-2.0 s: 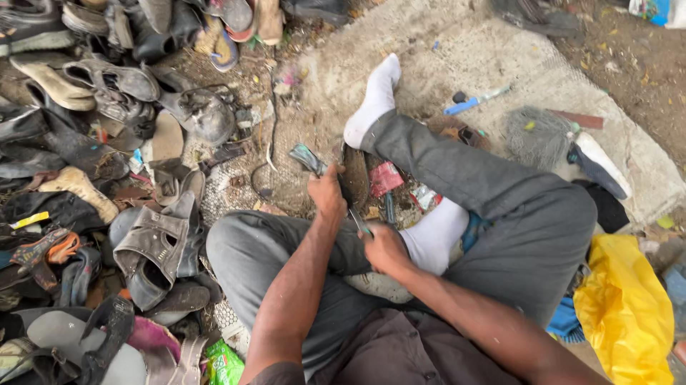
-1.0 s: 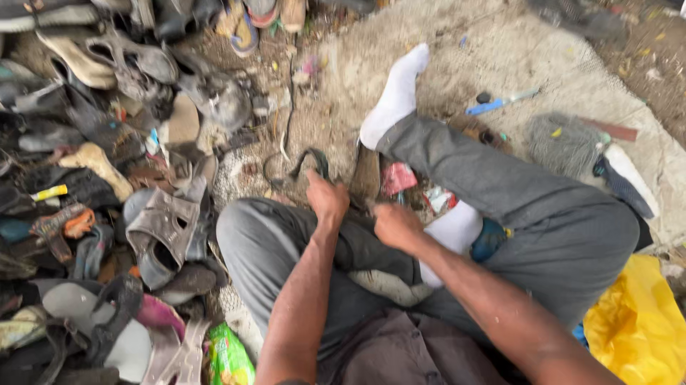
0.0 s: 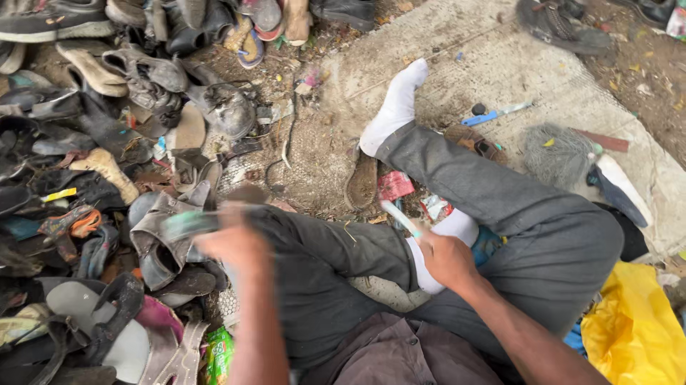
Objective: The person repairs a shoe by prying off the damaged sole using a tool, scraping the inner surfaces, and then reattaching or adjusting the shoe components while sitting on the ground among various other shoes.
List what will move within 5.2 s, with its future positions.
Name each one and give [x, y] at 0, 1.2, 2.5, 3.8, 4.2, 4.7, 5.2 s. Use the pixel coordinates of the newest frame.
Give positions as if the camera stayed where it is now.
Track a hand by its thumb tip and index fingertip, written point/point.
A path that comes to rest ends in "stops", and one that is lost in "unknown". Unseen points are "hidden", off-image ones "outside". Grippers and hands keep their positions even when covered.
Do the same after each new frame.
teal-handled knife: [407, 224] [585, 3] [370, 65] [385, 203] [375, 185] [370, 195] [367, 199]
dark greenish shoe upper: [195, 222] [79, 293] stops
brown shoe sole: [361, 180] [548, 30] hidden hidden hidden hidden hidden
small black shoe (upper): hidden [512, 0] [344, 59] [355, 158] [349, 154] stops
left hand: [228, 212]/[204, 210] [279, 129]/[273, 128] [311, 131]/[311, 135] [346, 182]/[339, 177] [345, 179]/[344, 175] [347, 176]/[340, 176] [344, 172]/[339, 169]
right hand: [416, 238]/[411, 221] [479, 102]/[472, 88] [382, 65]/[385, 67] [395, 221]/[395, 203] [382, 196]/[387, 187] [372, 205]/[375, 195] [370, 208]/[372, 197]

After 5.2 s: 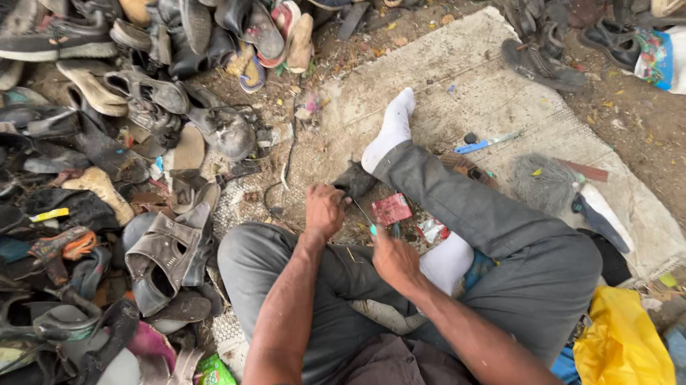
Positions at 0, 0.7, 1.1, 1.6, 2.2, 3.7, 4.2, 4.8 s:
teal-handled knife: [371, 226] [366, 221] [385, 234] [401, 253] [396, 255] [381, 224] [390, 236] [391, 223]
small black shoe (upper): [353, 183] [360, 190] [378, 197] [392, 206] [402, 205] [357, 195] [361, 194] [369, 202]
left hand: [348, 198]/[343, 194] [357, 202]/[354, 202] [381, 210]/[379, 212] [391, 206]/[392, 207] [396, 200]/[403, 202] [364, 184]/[359, 186] [358, 171]/[359, 179] [380, 192]/[371, 196]
right hand: [374, 234]/[376, 223] [367, 231]/[370, 234] [389, 249]/[390, 249] [401, 272]/[404, 263] [391, 261]/[391, 259] [383, 234]/[384, 233] [388, 240]/[389, 240] [394, 233]/[394, 232]

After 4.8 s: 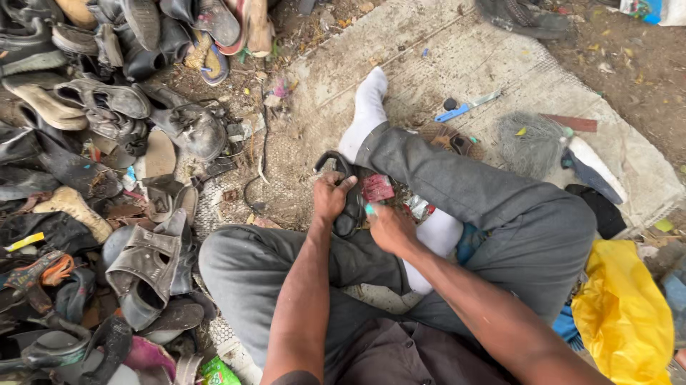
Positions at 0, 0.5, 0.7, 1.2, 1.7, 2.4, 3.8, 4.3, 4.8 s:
teal-handled knife: [369, 209] [369, 231] [375, 259] [360, 261] [367, 246] [358, 194] [349, 222] [357, 237] [365, 223]
small black shoe (upper): [343, 190] [343, 191] [344, 187] [347, 191] [343, 190] [338, 184] [300, 200] [285, 218] [324, 173]
left hand: [355, 179]/[346, 183] [351, 176]/[347, 187] [345, 173]/[345, 182] [326, 174]/[330, 183] [338, 194]/[314, 184] [335, 183]/[322, 190] [297, 194]/[288, 195] [282, 213]/[270, 210] [339, 184]/[312, 182]
right hand: [372, 218]/[372, 218] [369, 245]/[372, 244] [377, 270]/[380, 264] [354, 265]/[360, 266] [362, 257]/[366, 250] [364, 208]/[361, 188] [364, 234]/[356, 225] [372, 245]/[359, 231] [369, 238]/[364, 217]

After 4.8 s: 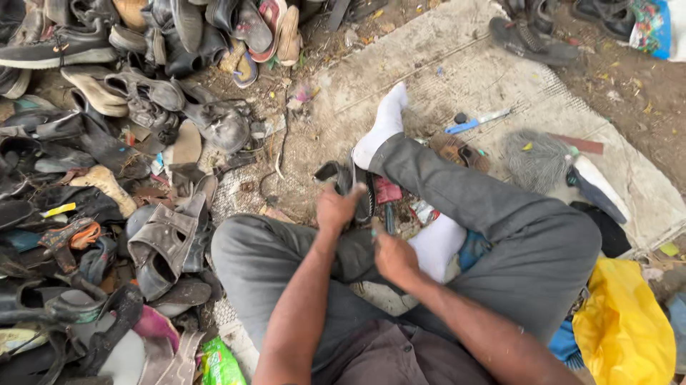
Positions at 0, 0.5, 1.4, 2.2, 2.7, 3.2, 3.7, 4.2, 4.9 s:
teal-handled knife: [376, 227] [392, 207] [489, 111] [342, 200] [356, 199] [374, 203] [377, 201] [362, 209] [332, 185]
small black shoe (upper): [341, 180] [81, 196] [35, 177] stops
dark shoe sole: [362, 190] [362, 190] [468, 134] hidden hidden hidden hidden hidden hidden
dusty grey boot: [219, 122] [219, 122] [219, 122] [220, 112] [271, 144] [308, 159] [321, 169] [328, 173] [334, 168]
left hand: [354, 188]/[329, 184] [139, 202]/[144, 198] [298, 168]/[292, 167] [235, 137]/[226, 117] [318, 174]/[304, 160] [277, 159]/[278, 148] [314, 198]/[300, 192] [328, 188]/[327, 191] [326, 194]/[323, 191]
right hand: [379, 242]/[375, 221] [379, 223]/[386, 222] [477, 133]/[467, 129] [348, 206]/[352, 197] [346, 198]/[353, 195] [383, 212]/[384, 219] [383, 213]/[385, 219] [370, 220]/[373, 222] [341, 194]/[340, 186]

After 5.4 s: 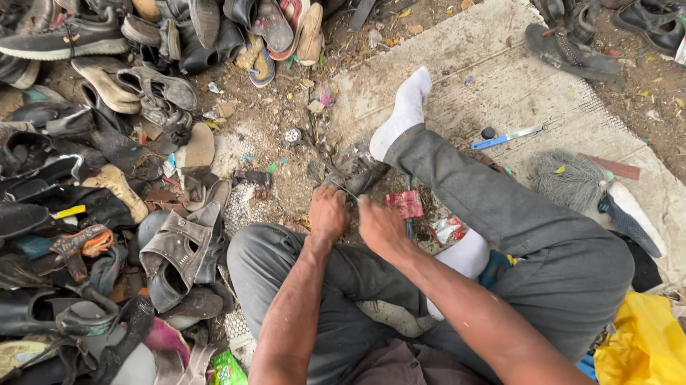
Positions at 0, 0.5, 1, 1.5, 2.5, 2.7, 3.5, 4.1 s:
teal-handled knife: [355, 197] [356, 204] [362, 211] [377, 219] [413, 262] [406, 224] [405, 231] [408, 237]
dusty grey boot: [354, 174] [355, 184] [357, 183] [370, 179] [401, 182] [397, 174] [411, 183] [418, 182]
left hand: [344, 205]/[342, 203] [348, 208]/[343, 202] [350, 205]/[343, 200] [369, 207]/[360, 201] [402, 197]/[397, 198] [407, 194]/[406, 194] [393, 184]/[391, 185] [404, 214]/[414, 204]
right hand: [366, 212]/[367, 202] [366, 215]/[365, 201] [369, 216]/[369, 218] [380, 225]/[384, 238] [410, 263]/[405, 258] [407, 242]/[408, 246] [400, 246]/[395, 244] [404, 238]/[396, 235]

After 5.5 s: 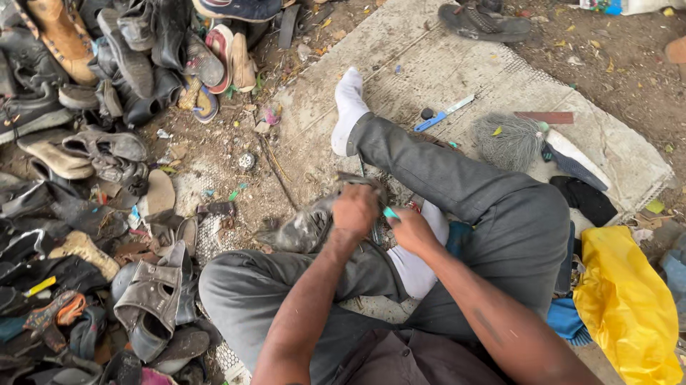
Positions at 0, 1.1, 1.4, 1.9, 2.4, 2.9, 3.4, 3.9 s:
teal-handled knife: [389, 213] [351, 215] [345, 208] [345, 236] [350, 220] [336, 204] [333, 209] [335, 229]
dusty grey boot: [319, 221] [285, 214] [292, 214] [292, 217] [300, 213] [304, 205] [305, 202] [305, 188]
left hand: [379, 197]/[371, 197] [328, 180]/[323, 179] [328, 179]/[322, 180] [316, 179]/[316, 179] [315, 175]/[303, 180] [327, 199]/[322, 194] [326, 192]/[317, 192] [318, 186]/[313, 185]
right hand: [392, 220]/[392, 217] [351, 217]/[354, 218] [349, 217]/[348, 214] [348, 243]/[350, 242] [352, 228]/[355, 224] [334, 209]/[337, 205] [338, 217]/[338, 215] [338, 233]/[337, 232]

